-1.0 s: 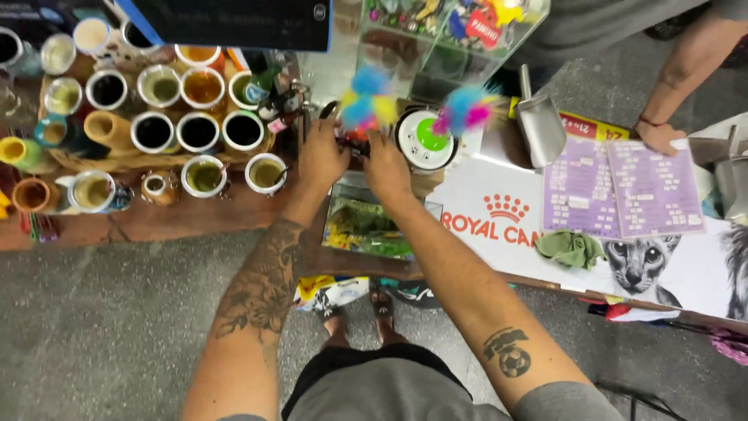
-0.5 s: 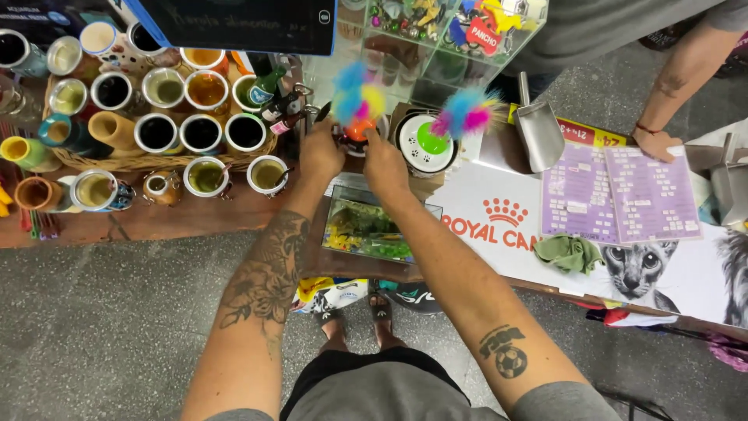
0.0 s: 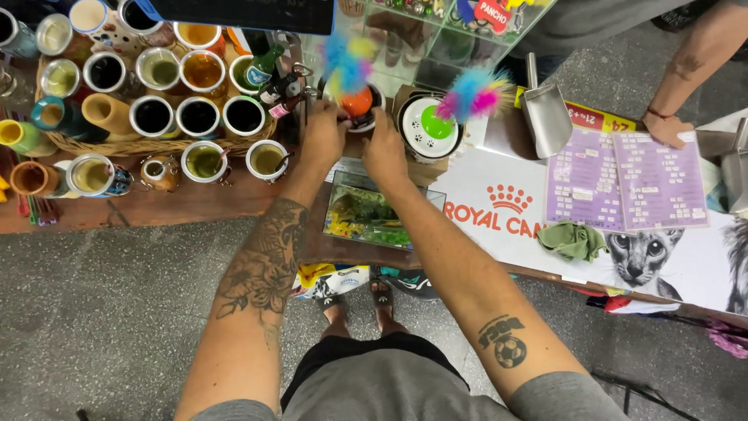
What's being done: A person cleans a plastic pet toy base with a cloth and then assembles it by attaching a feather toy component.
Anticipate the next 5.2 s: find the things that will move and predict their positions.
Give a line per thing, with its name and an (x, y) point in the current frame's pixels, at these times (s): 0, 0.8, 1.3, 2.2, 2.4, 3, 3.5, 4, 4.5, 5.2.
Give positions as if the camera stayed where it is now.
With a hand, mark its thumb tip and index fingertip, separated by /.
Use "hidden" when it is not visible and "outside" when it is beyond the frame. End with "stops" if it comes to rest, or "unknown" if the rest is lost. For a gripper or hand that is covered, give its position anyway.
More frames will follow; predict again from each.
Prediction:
left hand: (347, 122)/(343, 115) (351, 128)/(338, 115) (348, 128)/(330, 98) (343, 117)/(332, 99) (345, 120)/(329, 96) (345, 108)/(335, 95) (344, 103)/(331, 95) (340, 105)/(335, 103) (344, 110)/(336, 98) (336, 117)/(315, 90)
right hand: (368, 140)/(374, 110) (361, 133)/(372, 96) (352, 130)/(363, 95) (357, 125)/(366, 118) (350, 125)/(365, 98) (362, 108)/(370, 84) (364, 112)/(375, 90) (375, 109)/(377, 100) (388, 109)/(378, 105) (371, 158)/(386, 125)

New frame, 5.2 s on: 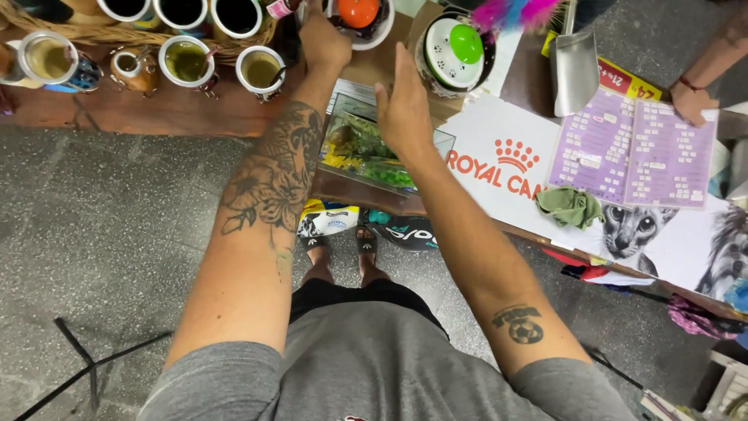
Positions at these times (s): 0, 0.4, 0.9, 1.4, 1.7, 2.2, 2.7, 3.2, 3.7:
feather cat toy with orange ball base: (358, 14) (373, 23) (362, 20) (363, 23) (367, 31) (367, 31) (367, 31) (367, 31) hidden
green cloth: (569, 207) (569, 207) (569, 207) (569, 207) (569, 207) (569, 207) (556, 194) (361, 336) outside
left hand: (342, 35)/outside (362, 51)/(330, 12) (353, 48)/(316, 12) (349, 63)/(312, 16) (386, 107)/(366, 74) (370, 277)/(367, 258) (402, 310)/(396, 290) (370, 361)/(345, 335) outside
right hand: (379, 85)/(401, 46) (401, 158)/(429, 120) (424, 189)/(437, 162) (433, 212)/(437, 192) (450, 221)/(452, 210) (530, 217)/(538, 210) (533, 203)/(543, 193) (375, 334)/(374, 336) outside

